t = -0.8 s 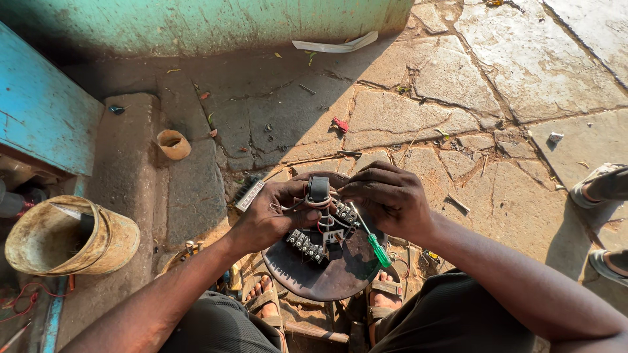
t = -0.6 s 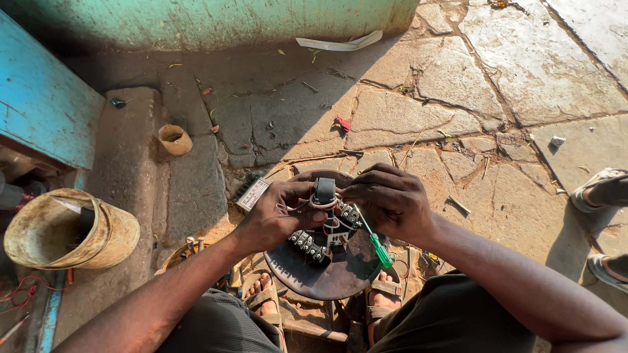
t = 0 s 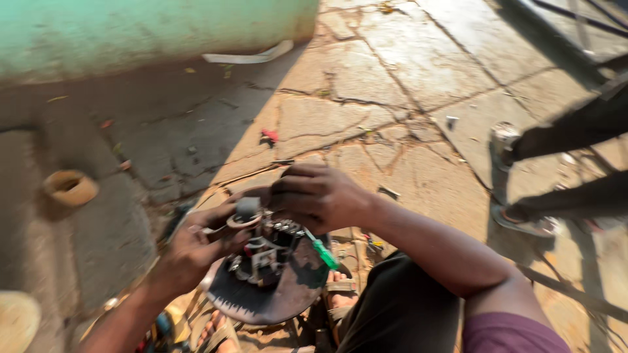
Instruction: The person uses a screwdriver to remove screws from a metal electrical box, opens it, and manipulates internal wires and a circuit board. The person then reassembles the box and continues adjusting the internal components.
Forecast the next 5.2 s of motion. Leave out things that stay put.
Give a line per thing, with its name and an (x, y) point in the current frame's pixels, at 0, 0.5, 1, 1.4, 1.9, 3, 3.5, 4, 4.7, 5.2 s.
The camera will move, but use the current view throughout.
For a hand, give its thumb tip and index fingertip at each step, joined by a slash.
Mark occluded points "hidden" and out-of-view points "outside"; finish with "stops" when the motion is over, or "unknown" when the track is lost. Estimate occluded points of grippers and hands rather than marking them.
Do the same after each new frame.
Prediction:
gray ring coil with red and white wires: (247, 210) (230, 201) (225, 203) (244, 207) (246, 197) (245, 198) (230, 192) (235, 202) (235, 196) (243, 193)
left hand: (242, 236)/(253, 212) (230, 227)/(241, 211) (224, 227)/(232, 215) (242, 239)/(253, 225) (264, 220)/(248, 208) (268, 202)/(240, 203) (234, 187)/(241, 175) (242, 187)/(248, 193) (236, 183)/(251, 183) (249, 181)/(253, 194)
right hand: (283, 218)/(272, 207) (277, 220)/(268, 202) (264, 212)/(256, 205) (274, 213)/(269, 209) (270, 200)/(266, 193) (262, 207)/(270, 199) (244, 207)/(249, 199) (242, 213)/(246, 204) (248, 209)/(262, 201) (247, 215)/(252, 212)

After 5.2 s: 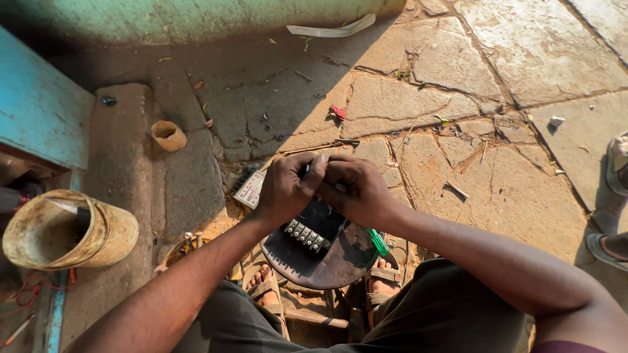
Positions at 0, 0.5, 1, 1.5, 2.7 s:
gray ring coil with red and white wires: (316, 168) (323, 167) (307, 160) (294, 168) (270, 187)
left hand: (326, 159)/(325, 171) (325, 151)/(329, 168) (313, 141)/(320, 161) (283, 152)/(302, 172) (252, 158)/(296, 157)
right hand: (318, 189)/(323, 187) (330, 188)/(342, 193) (340, 184)/(337, 180) (336, 203)/(332, 181) (339, 181)/(325, 200)

